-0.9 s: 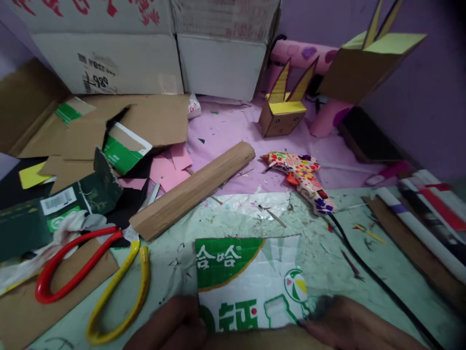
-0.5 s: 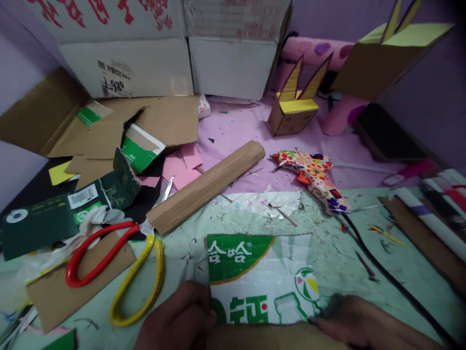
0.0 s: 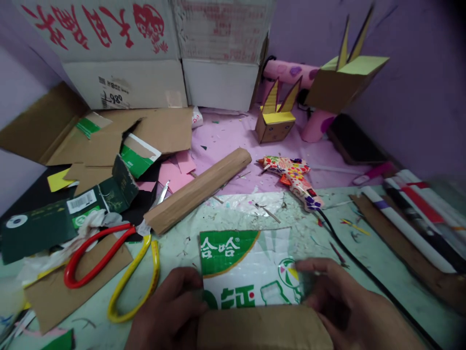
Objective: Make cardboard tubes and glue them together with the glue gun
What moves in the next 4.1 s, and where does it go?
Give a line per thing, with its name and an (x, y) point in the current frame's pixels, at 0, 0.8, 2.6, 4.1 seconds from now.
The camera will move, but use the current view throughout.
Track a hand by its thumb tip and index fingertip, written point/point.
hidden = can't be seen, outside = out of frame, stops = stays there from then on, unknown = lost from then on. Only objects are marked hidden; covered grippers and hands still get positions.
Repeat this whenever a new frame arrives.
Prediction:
green and white printed cardboard sheet: (251, 295) outside outside outside
left hand: (196, 306)/(204, 327) outside unknown
right hand: (307, 310)/(288, 277) outside outside outside

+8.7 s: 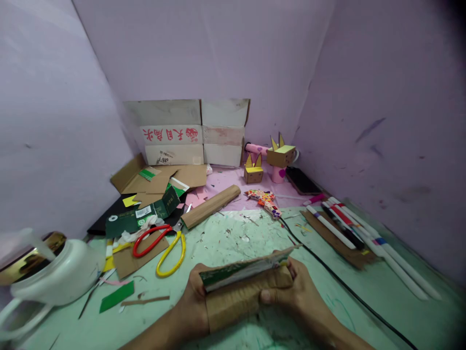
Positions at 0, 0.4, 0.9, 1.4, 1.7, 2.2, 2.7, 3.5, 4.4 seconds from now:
green and white printed cardboard sheet: (246, 286) (235, 260) (239, 262) (225, 222) (228, 222) (229, 230) (223, 229) (232, 232) (232, 226)
left hand: (255, 313)/(255, 282) (242, 276)/(240, 256) (217, 271)/(225, 236) (248, 234)/(242, 253) (241, 229)/(227, 244) (249, 242)/(233, 255) (243, 236)/(229, 253) (235, 238)/(221, 252) (238, 238)/(226, 253)
right hand: (260, 297)/(257, 268) (276, 267)/(286, 242) (265, 259)/(269, 271) (247, 247)/(241, 250) (236, 253)/(238, 258) (240, 269)/(251, 282) (239, 256)/(247, 262) (243, 265)/(244, 267) (244, 259)/(245, 255)

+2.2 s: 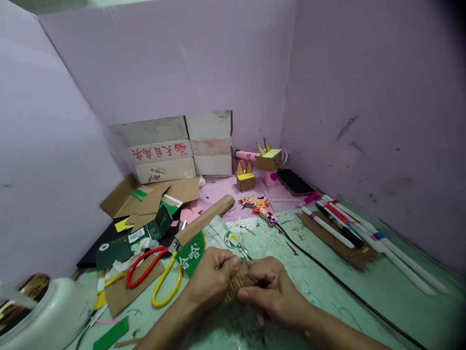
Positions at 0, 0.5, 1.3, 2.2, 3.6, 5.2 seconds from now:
green and white printed cardboard sheet: (222, 248) (216, 247) (226, 249) (225, 241) (242, 290) hidden
left hand: (243, 259)/(228, 275) (238, 251)/(225, 272) (230, 255)/(217, 272) (233, 254)/(222, 273) outside/(233, 342) unknown
right hand: (235, 292)/(250, 304) (234, 276)/(245, 279) (240, 285)/(243, 286) (239, 278)/(242, 272) (271, 343)/outside unknown

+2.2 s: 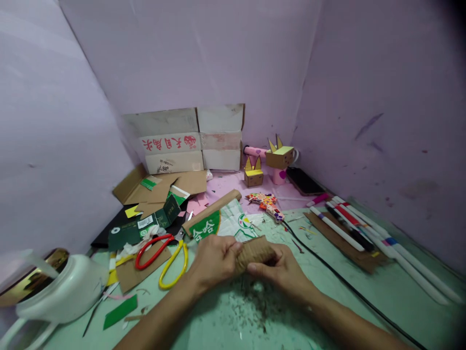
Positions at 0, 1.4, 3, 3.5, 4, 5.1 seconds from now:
green and white printed cardboard sheet: (232, 233) (246, 280) hidden hidden (249, 278) (258, 266)
left hand: (239, 246)/(227, 263) (225, 333)/(235, 326) unknown
right hand: (245, 268)/(247, 263) (272, 331)/(272, 345) unknown

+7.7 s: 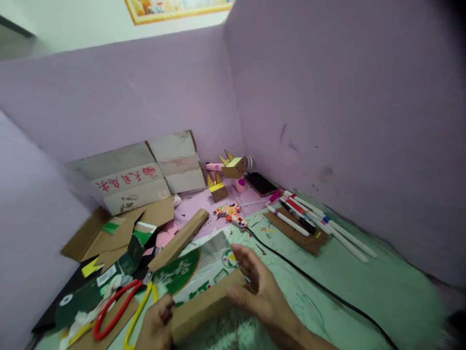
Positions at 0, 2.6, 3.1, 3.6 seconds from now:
green and white printed cardboard sheet: (202, 284) hidden hidden (213, 315)

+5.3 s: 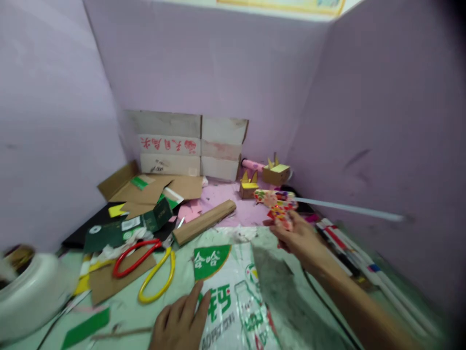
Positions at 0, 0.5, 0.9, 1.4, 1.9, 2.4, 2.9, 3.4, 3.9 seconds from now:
green and white printed cardboard sheet: (232, 297) (233, 331) (233, 331) (233, 331) (233, 331) (233, 331) (233, 326) (224, 330) (223, 330)
floral patterned glue gun: (278, 205) (287, 300) (281, 265) (263, 296) (223, 294) (227, 292) (231, 291) (229, 300) (229, 297)
left hand: (200, 337)/(207, 294) outside/(207, 277) outside/(210, 290) outside/(209, 256) outside/(209, 254) outside/(208, 255) outside/(207, 256) (205, 346)/(204, 264) (206, 345)/(205, 266)
right hand: (267, 222)/(269, 213) (288, 328)/(279, 306) (277, 291)/(269, 284) (268, 313)/(254, 303) (221, 316)/(211, 298) (226, 320)/(217, 293) (231, 317)/(223, 306) (229, 316)/(229, 292) (222, 319)/(214, 306)

